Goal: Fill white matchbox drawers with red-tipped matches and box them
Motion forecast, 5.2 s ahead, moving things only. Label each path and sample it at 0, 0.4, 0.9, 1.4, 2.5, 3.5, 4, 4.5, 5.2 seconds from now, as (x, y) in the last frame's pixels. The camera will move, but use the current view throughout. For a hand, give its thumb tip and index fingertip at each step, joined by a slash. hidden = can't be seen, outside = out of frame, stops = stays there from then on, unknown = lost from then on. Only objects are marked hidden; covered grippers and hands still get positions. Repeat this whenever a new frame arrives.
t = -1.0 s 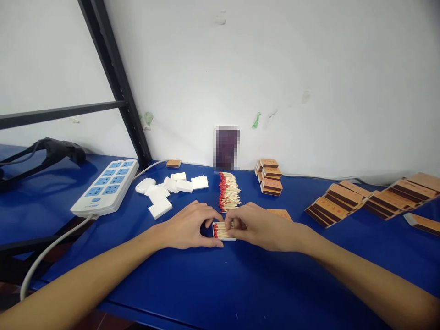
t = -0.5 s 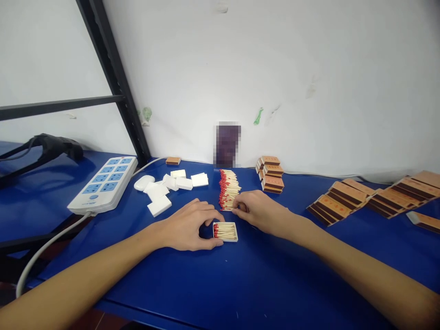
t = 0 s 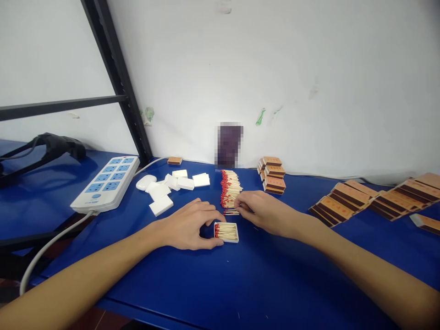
orange matchbox sleeve: hidden hidden hidden hidden (243, 235) hidden hidden (262, 189) (270, 189)
white matchbox drawer: (201, 180) (201, 180) (201, 180) (201, 180) (201, 180) (201, 180) (201, 180) (201, 180) (208, 173)
left hand: (224, 246)/(225, 227) (223, 245)/(224, 227) (221, 245)/(221, 226) (221, 244)/(219, 226) (230, 250)/(236, 224) unknown
right hand: (239, 209)/(245, 216) (237, 213)/(240, 218) (241, 218)/(245, 222) (237, 220)/(239, 224) (241, 248)/(235, 229) (341, 207)/(341, 202) (285, 195)/(276, 181) (272, 198)/(265, 190) (261, 222)/(249, 217)

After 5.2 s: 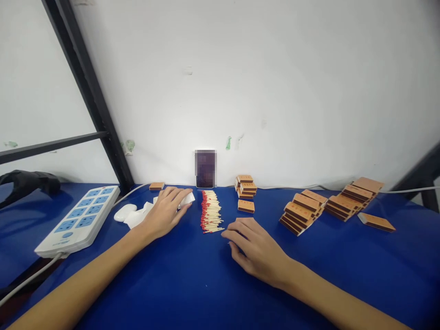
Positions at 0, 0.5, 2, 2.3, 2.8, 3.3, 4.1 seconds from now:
white matchbox drawer: (186, 198) (219, 275) (219, 276) (219, 276) (218, 274) (216, 269) (210, 253)
red-tipped match: hidden (215, 234) (215, 245) (212, 248) (213, 270) (200, 257) (200, 257)
left hand: (189, 205)/(193, 193) (217, 298)/(234, 263) (209, 246)/(206, 249) (208, 248)/(204, 251) (207, 273)/(207, 264) (207, 287)/(207, 260) (205, 265)/(202, 246)
right hand: (234, 241)/(223, 238) (226, 233)/(225, 235) (226, 246)/(226, 251) (222, 248)/(225, 253) (227, 273)/(226, 274) (205, 183)/(216, 181) (214, 203)/(215, 208)

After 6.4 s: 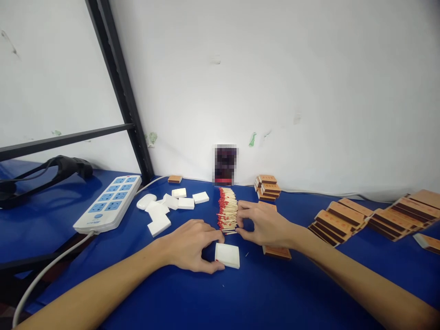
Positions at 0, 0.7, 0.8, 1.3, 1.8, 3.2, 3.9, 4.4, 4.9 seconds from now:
red-tipped match: hidden (230, 238) (230, 238) (231, 237) (227, 237) (227, 250) stops
red-tipped match: hidden hidden hidden hidden hidden hidden (228, 229) (231, 236) (238, 230)
left hand: (222, 270)/(219, 248) (222, 271)/(220, 248) (222, 273)/(219, 249) (224, 290)/(217, 252) (217, 275)/(219, 252) (220, 260)/(222, 240) (217, 260)/(220, 243) (218, 260)/(222, 240) (219, 257)/(220, 239)
right hand: (240, 228)/(243, 230) (240, 235)/(241, 240) (244, 236)/(245, 241) (238, 236)/(239, 236) (236, 235)/(237, 236) (240, 220)/(245, 224) (236, 229)/(237, 234) (245, 235)/(245, 241) (256, 233)/(257, 238)

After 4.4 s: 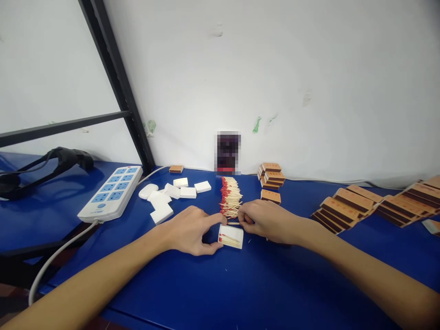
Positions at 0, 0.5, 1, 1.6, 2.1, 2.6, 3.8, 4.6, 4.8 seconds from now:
red-tipped match: (233, 223) (241, 217) (241, 216) (230, 229) (228, 230) (228, 230) hidden hidden hidden
left hand: (220, 246)/(224, 227) (221, 243)/(222, 226) (222, 241)/(223, 221) (222, 241)/(222, 222) (222, 238)/(223, 222) (222, 238)/(223, 221) (223, 249)/(221, 230) (223, 224)/(220, 217) (212, 214)/(219, 215)
right hand: (247, 222)/(248, 228) (259, 219)/(260, 224) (257, 218)/(259, 223) (240, 230)/(242, 229) (241, 230)/(241, 233) (243, 232)/(243, 238) (241, 215)/(241, 219) (241, 216)/(243, 221) (241, 221)/(243, 225)

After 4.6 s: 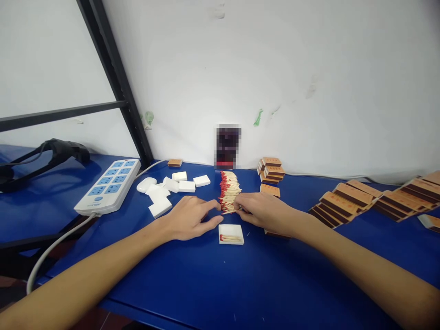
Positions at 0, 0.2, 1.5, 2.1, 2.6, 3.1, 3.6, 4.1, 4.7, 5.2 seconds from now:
red-tipped match: hidden hidden (240, 224) (240, 222) (241, 221) (231, 230) hidden hidden hidden hidden
red-tipped match: hidden hidden hidden hidden hidden hidden hidden (232, 215) (236, 219) (234, 231)
left hand: (221, 218)/(219, 211) (211, 207)/(218, 208) (226, 231)/(219, 227) (229, 226)/(220, 226) (224, 222)/(222, 221) (219, 215)/(227, 214) (219, 216)/(221, 216) (221, 217)/(226, 217) (221, 216)/(220, 218) (220, 214)/(221, 217)
right hand: (240, 210)/(242, 214) (240, 215)/(242, 218) (237, 211)/(235, 217) (240, 216)/(244, 221) (241, 220)/(245, 225) (232, 229)/(238, 235) (243, 220)/(246, 227) (239, 215)/(244, 221) (248, 220)/(251, 226) (243, 228)/(247, 232)

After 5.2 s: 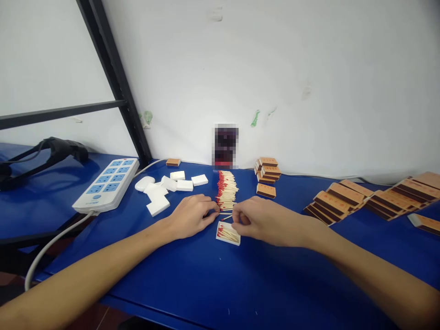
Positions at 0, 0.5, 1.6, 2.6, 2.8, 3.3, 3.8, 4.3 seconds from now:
red-tipped match: hidden hidden hidden (222, 216) (225, 212) (225, 209) (224, 211) (228, 227)
left hand: (216, 213)/(217, 215) (215, 208)/(214, 210) (216, 215)/(225, 211) (215, 211)/(214, 215) (217, 209)/(217, 212) (216, 207)/(219, 207) (217, 209)/(217, 211) (224, 224)/(221, 224)
right hand: (238, 225)/(241, 230) (236, 214)/(241, 220) (237, 207)/(239, 212) (238, 226)/(250, 234) (241, 208)/(246, 214) (237, 209)/(241, 214) (236, 221)/(244, 228) (234, 206)/(235, 211)

